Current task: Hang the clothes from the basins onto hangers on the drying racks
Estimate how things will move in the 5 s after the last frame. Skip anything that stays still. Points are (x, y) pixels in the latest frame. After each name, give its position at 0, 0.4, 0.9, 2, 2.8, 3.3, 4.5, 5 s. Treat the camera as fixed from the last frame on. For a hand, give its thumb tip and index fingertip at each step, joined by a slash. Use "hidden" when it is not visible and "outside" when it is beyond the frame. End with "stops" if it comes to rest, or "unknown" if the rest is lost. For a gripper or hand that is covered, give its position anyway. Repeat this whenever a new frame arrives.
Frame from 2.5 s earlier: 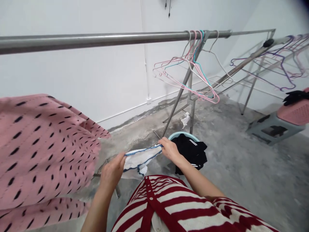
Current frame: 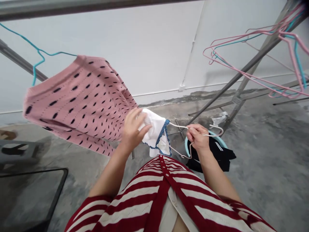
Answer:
white top with blue trim: (155, 131) (152, 136) (147, 142) (146, 135) (160, 135) (159, 128) (169, 138) (170, 138)
white wire hanger: (182, 137) (183, 132) (189, 141) (155, 113) (166, 112) (183, 112) (179, 116) (173, 118)
left hand: (149, 123)/(146, 114) (163, 123)/(160, 121) (159, 127)/(158, 127) (134, 120)/(136, 115) (137, 119)/(136, 112) (120, 113)/(122, 116) (139, 119)/(140, 115) (151, 124)/(152, 121)
right hand: (189, 128)/(187, 128) (194, 124)/(185, 125) (159, 136)/(160, 134) (188, 126)/(186, 124) (194, 122)/(192, 125) (208, 128)/(206, 127) (208, 132)/(206, 130) (203, 129)/(200, 130)

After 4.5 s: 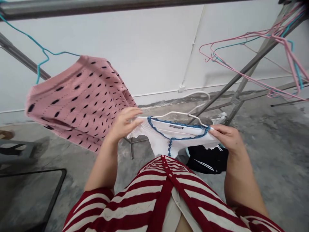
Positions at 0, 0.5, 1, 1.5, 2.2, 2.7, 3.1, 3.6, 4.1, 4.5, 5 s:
white top with blue trim: (169, 139) (170, 139) (161, 134) (164, 132) (167, 132) (155, 119) (130, 115) (117, 98) stops
white wire hanger: (180, 117) (174, 118) (154, 112) (167, 110) (171, 102) (130, 51) (116, 57) (113, 47) stops
black cardigan with striped collar: (208, 159) (208, 159) (208, 159) (208, 159) (208, 159) (208, 159) (208, 159) (208, 159) (208, 159) (208, 159) (218, 145)
left hand: (141, 119)/(142, 115) (152, 123)/(153, 120) (136, 117)/(138, 115) (141, 116)/(143, 112) (120, 114)/(121, 113) (128, 141)/(132, 141) (120, 150)/(124, 151) (143, 148)/(144, 150) (162, 149)/(160, 150) (169, 148)/(165, 150) (164, 148)/(162, 149)
right hand: (208, 131)/(206, 130) (203, 129)/(200, 130) (209, 124)/(209, 124) (202, 118)/(199, 122) (198, 126)/(198, 128) (133, 104)/(141, 99) (98, 93)/(108, 90) (165, 144)/(165, 143) unknown

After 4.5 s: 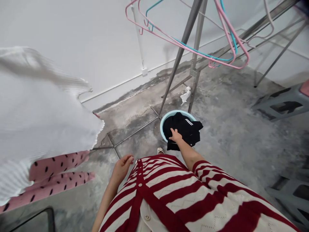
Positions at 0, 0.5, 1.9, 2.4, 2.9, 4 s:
black cardigan with striped collar: (182, 130) (181, 132) hidden hidden outside (65, 194)
left hand: (134, 157)/(134, 157) (130, 157)/(131, 156) (107, 145)/(109, 137) (108, 175)/(65, 157) outside (71, 160)/(77, 152)
right hand: (169, 136)/(172, 131) (177, 137)/(178, 135) unknown

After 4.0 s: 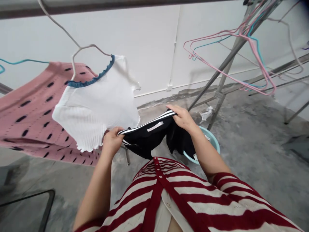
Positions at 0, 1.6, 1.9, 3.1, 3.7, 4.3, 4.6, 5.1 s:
black cardigan with striped collar: (154, 137) (153, 139) (155, 133) (161, 135) (139, 140) (147, 129) (155, 129) (153, 130)
pink wire hanger: (231, 58) hidden (217, 121) (198, 122) (188, 129) (144, 101) (156, 103) (156, 107)
left hand: (123, 134)/(126, 130) (131, 110)/(134, 104) (143, 101)/(147, 97) (165, 119)/(160, 118) (136, 128)/(132, 125) (114, 116)/(109, 112) (122, 117)/(120, 109) (117, 117)/(117, 111)

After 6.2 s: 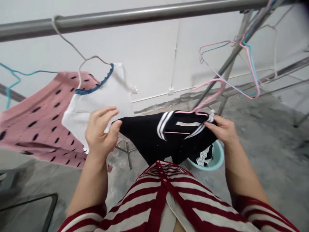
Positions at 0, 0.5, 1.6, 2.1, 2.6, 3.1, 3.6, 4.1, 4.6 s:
black cardigan with striped collar: (167, 137) (158, 135) (154, 131) (153, 138) (159, 135) (158, 136) (176, 124) (175, 113) (153, 113)
pink wire hanger: (191, 116) (163, 111) (162, 109) (163, 119) (164, 114) (167, 116) (189, 86) (168, 57) (148, 55)
left hand: (126, 121)/(125, 113) (151, 113)/(150, 111) (147, 112)/(147, 110) (149, 119)/(150, 117) (148, 113)/(148, 109) (153, 113)/(153, 109) (121, 120)/(119, 115) (129, 151)/(131, 151) (138, 156)/(139, 157)
right hand: (204, 124)/(203, 120) (202, 120)/(206, 107) (195, 106)/(187, 104) (195, 118)/(190, 118) (192, 124)/(189, 121) (200, 126)/(198, 122) (211, 102)/(211, 99) (182, 84)/(185, 77) (147, 91)/(149, 84)

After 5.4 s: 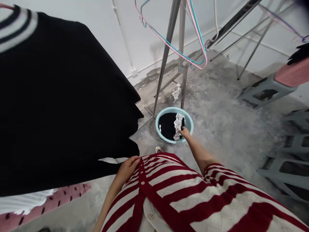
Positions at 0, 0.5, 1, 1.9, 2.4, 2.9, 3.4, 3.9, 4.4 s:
black garment with white lace: (172, 126) hidden hidden outside outside (138, 195) (159, 193) (145, 205) (136, 158)
pink wire hanger: (176, 35) (176, 35) (176, 35) (176, 35) (176, 35) (176, 35) (177, 22) (180, 17) (187, 124)
left hand: (139, 160)/(141, 160) (142, 165)/(143, 167) (141, 163)/(142, 163) unknown

